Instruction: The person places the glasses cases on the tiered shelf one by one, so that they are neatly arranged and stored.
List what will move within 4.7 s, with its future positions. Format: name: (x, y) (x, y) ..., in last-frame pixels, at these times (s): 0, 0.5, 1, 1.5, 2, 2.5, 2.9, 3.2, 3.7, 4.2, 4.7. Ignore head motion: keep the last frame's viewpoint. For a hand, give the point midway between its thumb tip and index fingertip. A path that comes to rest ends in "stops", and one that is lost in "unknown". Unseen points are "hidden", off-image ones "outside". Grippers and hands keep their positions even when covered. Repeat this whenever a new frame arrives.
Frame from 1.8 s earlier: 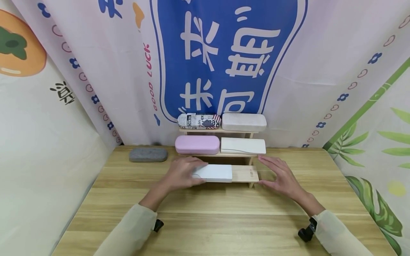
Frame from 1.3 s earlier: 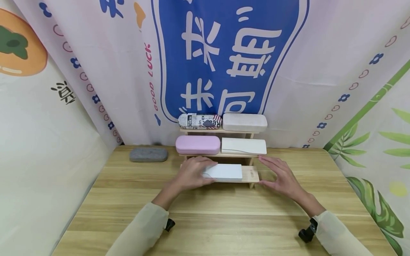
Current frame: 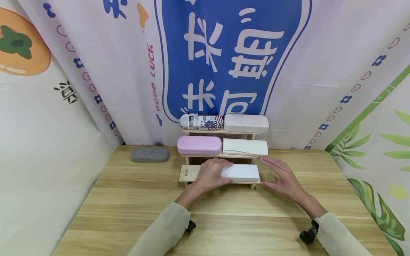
left hand: (227, 172) (231, 171) (233, 171) (235, 170) (236, 170) (236, 170) (233, 172) (228, 175) (217, 177) (201, 175) (179, 162)

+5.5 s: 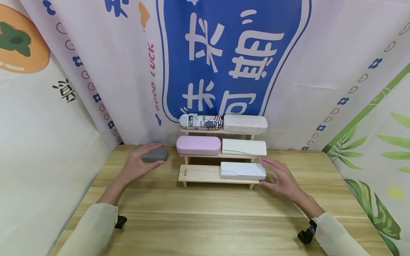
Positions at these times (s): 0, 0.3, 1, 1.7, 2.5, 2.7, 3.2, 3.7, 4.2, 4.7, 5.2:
gray oval glasses case: (149, 154) (149, 154) (149, 154) (150, 154) (149, 159) (150, 161) (150, 164) (148, 166) (146, 167) (150, 168) (161, 170)
left hand: (156, 154) (154, 154) (150, 154) (148, 154) (145, 158) (145, 160) (144, 163) (142, 166) (139, 167) (143, 168) (153, 170)

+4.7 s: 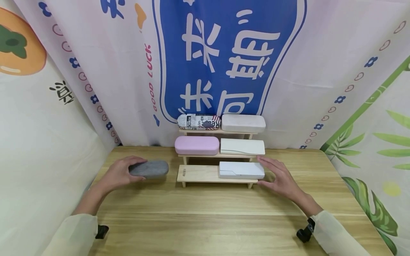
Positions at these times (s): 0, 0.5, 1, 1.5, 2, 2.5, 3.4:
gray oval glasses case: (149, 169) (159, 170) (169, 171) (178, 171) (186, 170) (193, 170) (198, 170)
left hand: (141, 169) (151, 171) (161, 172) (170, 171) (178, 171) (185, 171) (191, 171)

